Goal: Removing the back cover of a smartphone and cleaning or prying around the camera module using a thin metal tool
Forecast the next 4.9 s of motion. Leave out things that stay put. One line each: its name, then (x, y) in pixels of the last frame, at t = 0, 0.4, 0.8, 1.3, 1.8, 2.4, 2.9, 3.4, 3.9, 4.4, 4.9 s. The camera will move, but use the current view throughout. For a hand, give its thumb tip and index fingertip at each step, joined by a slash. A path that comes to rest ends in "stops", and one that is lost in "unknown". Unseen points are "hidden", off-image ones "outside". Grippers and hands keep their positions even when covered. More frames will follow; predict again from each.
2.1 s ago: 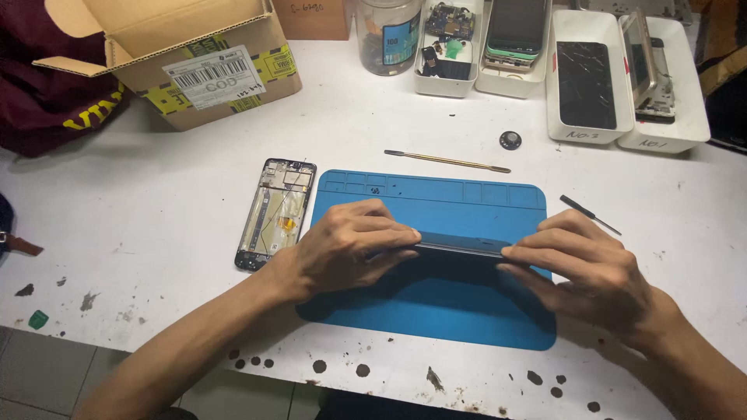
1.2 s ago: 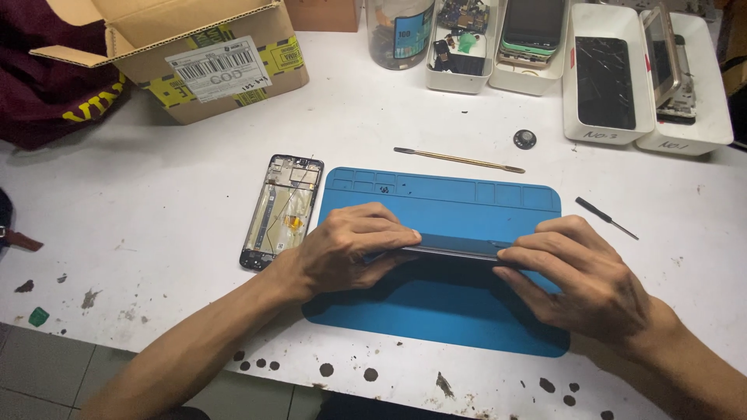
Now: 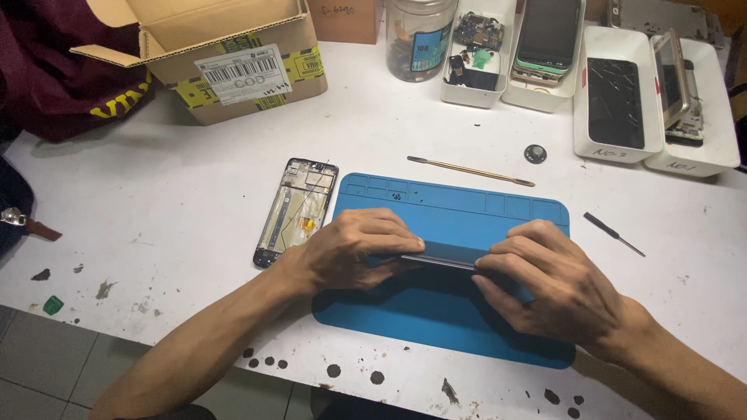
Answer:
dark grey smartphone: (467, 258) (461, 256) (457, 254) (454, 254) (461, 252) (458, 255) (457, 251) stops
left hand: (408, 265)/(422, 249) (414, 264)/(423, 248) (417, 262)/(424, 247) (418, 265)/(420, 250) (386, 223)/(389, 213) (420, 257)/(421, 250) (407, 258)/(410, 244) (403, 253)/(405, 240) (405, 256)/(407, 236) (392, 237)/(393, 230) (405, 251)/(408, 239)
right hand: (472, 280)/(480, 268) (464, 275)/(467, 263) (441, 271)/(446, 257) (425, 279)/(430, 253) (426, 263)/(436, 256) (428, 263)/(441, 260) (427, 260)/(434, 250) stops

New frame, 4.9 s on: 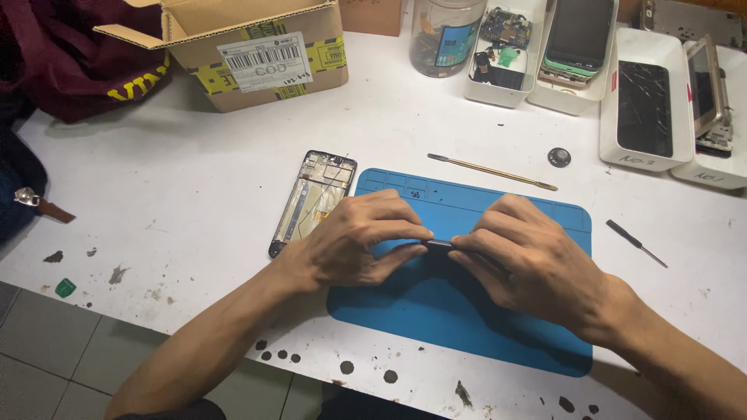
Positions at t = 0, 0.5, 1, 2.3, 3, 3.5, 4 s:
dark grey smartphone: (481, 251) (477, 251) (472, 250) (499, 253) stops
left hand: (427, 251)/(431, 239) (440, 251)/(439, 243) (446, 253)/(446, 244) (444, 252)/(449, 241) (430, 251)/(448, 237) (422, 247)/(434, 235) (415, 234)/(430, 232)
right hand: (448, 260)/(456, 248) (450, 257)/(461, 250) (464, 265)/(466, 246) (566, 277)/(566, 255) (577, 280)/(578, 254) (573, 274)/(575, 250) (577, 271)/(575, 249)

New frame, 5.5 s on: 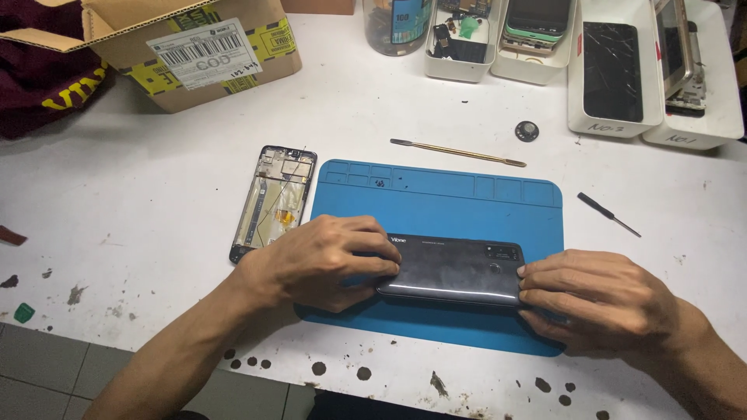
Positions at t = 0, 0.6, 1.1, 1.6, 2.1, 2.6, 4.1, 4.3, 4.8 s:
dark grey smartphone: (449, 271) (449, 275) (449, 274) (447, 275) (455, 280) (452, 276) (458, 269) (466, 268) (470, 262)
left hand: (378, 281)/(396, 272) (388, 308)/(397, 277) (419, 300)/(423, 264) (422, 303)/(417, 241) (424, 306)/(413, 264) (421, 264)/(426, 253) (443, 279)/(460, 259) (443, 276)/(456, 260) (417, 266)/(425, 248)
right hand: (517, 310)/(524, 300) (535, 327)/(520, 314) (505, 306)/(508, 248) (500, 307)/(503, 236) (513, 269)/(494, 249) (512, 272)/(493, 254) (469, 282)/(456, 257) (502, 282)/(483, 260) (532, 279)/(515, 256)

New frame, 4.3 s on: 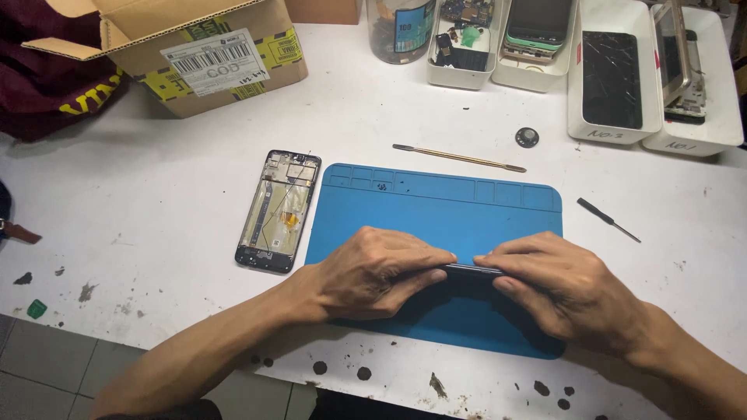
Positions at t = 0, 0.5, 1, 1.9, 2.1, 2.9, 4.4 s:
dark grey smartphone: (465, 271) (469, 264) (465, 258) (466, 245) (463, 250) (461, 265) (464, 274)
left hand: (442, 278)/(455, 262) (416, 268)/(425, 251) (387, 256)/(414, 243) (402, 257)/(418, 204) (403, 252)/(423, 216) (398, 238)/(414, 216) (436, 292)/(453, 283)
right hand: (500, 284)/(481, 262) (531, 282)/(513, 260) (530, 279)/(513, 257) (542, 245)/(523, 228) (544, 247)/(524, 236) (540, 254)/(521, 251) (536, 252)/(498, 252)

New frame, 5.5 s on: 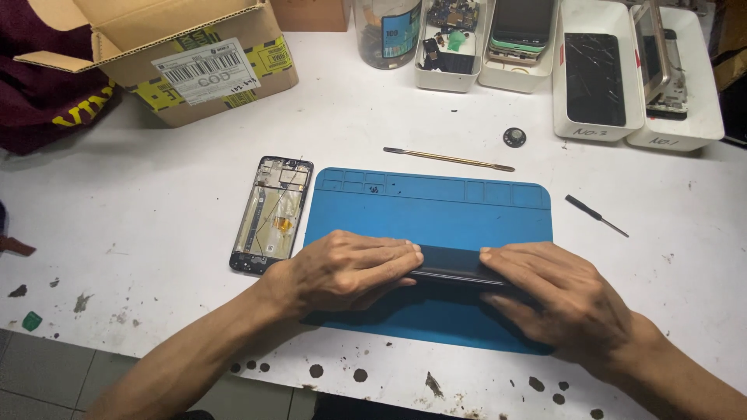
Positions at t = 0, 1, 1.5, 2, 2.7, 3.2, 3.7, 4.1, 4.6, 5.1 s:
dark grey smartphone: (454, 265) (456, 263) (460, 255) (459, 265) (466, 279) (455, 266) (449, 270) (446, 272) (445, 274) (452, 277)
left hand: (410, 277)/(419, 261) (383, 263)/(408, 249) (405, 253)/(419, 234) (410, 269)/(422, 256) (415, 284)/(422, 280) (417, 273)/(424, 272) (409, 297)/(420, 280) (393, 297)/(421, 284) (398, 291)/(406, 245) (409, 295)/(415, 253)
right hand: (481, 295)/(484, 258) (503, 279)/(485, 254) (488, 278)/(496, 278) (489, 281)/(483, 267) (497, 290)/(480, 258) (504, 293)/(484, 257) (496, 314)/(478, 263) (501, 322)/(477, 267) (494, 317)/(485, 246) (504, 263)/(489, 265)

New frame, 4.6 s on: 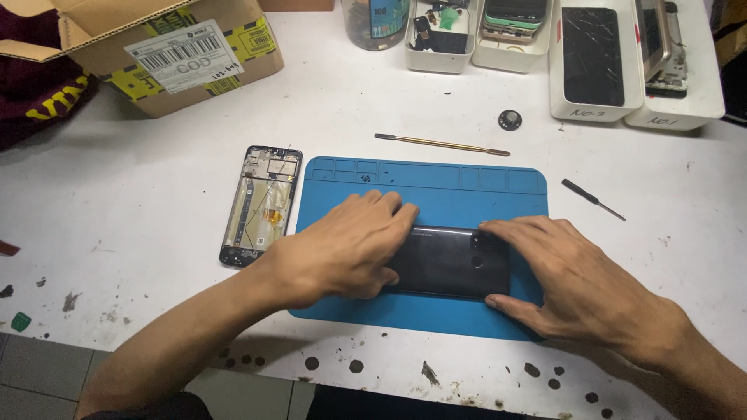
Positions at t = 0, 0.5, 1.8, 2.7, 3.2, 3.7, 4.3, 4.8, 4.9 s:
thin brass-coloured metal pry tool: (442, 145) (442, 145) (442, 145) (438, 123) (564, 198) (567, 211) (566, 207) stops
left hand: (391, 280)/(399, 235) (402, 285)/(408, 242) (404, 298)/(422, 225) (406, 295)/(417, 229) (406, 293)/(431, 240) (408, 293)/(429, 240) (385, 294)/(403, 230) stops
right hand: (488, 304)/(479, 233) (498, 250)/(483, 252) (561, 203)/(548, 168) (477, 133)/(457, 122) (519, 244)/(511, 231) (514, 233)/(505, 230) (521, 234)/(520, 225) (516, 237)/(516, 229) (515, 238)/(515, 230)

